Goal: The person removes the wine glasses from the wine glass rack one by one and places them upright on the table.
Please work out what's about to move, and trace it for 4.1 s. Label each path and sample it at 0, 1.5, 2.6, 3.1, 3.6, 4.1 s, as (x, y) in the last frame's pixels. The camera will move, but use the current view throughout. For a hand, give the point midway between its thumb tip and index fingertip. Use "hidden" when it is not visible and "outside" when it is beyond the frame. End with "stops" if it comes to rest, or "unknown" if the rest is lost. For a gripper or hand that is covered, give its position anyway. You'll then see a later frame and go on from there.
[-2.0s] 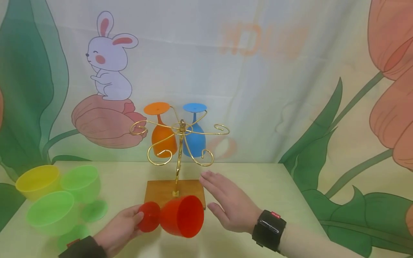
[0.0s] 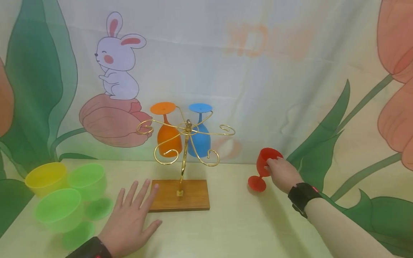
red plastic wine glass: (265, 166) (264, 181) stops
blue plastic wine glass: (200, 136) (200, 136) (198, 138) (209, 140) (205, 143) (200, 131)
left hand: (161, 195) (152, 160) (165, 156) stops
right hand: (255, 167) (239, 132) (193, 112) (201, 112) (193, 114) (189, 106)

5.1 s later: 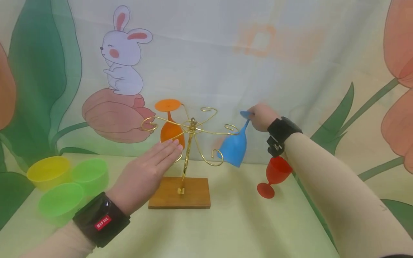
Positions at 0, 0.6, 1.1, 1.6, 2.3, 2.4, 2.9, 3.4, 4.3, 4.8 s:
blue plastic wine glass: (236, 144) (205, 196) (188, 196) (184, 196) (174, 199) (169, 200) (129, 194) (108, 201) (107, 204) (110, 203)
left hand: (170, 153) (169, 182) (181, 211) (180, 206) (167, 201) (163, 201) (133, 195) (114, 199) (113, 202) (120, 198)
right hand: (239, 120) (220, 178) (201, 188) (198, 188) (200, 183) (201, 181) (205, 179) (206, 179) (213, 172) (219, 158)

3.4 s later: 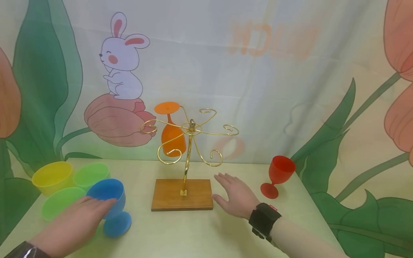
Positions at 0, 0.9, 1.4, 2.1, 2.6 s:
left hand: (117, 202) (116, 205) (122, 200) (139, 161) (154, 118)
right hand: (208, 179) (214, 172) (219, 158) (196, 156) (198, 152)

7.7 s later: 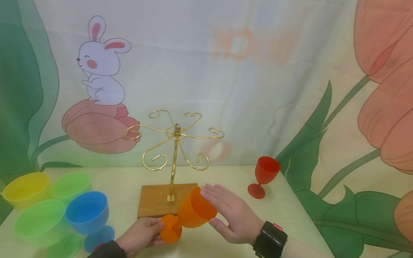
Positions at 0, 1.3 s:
orange plastic wine glass: (192, 211) (211, 192)
left hand: (166, 215) (167, 207)
right hand: (201, 197) (211, 190)

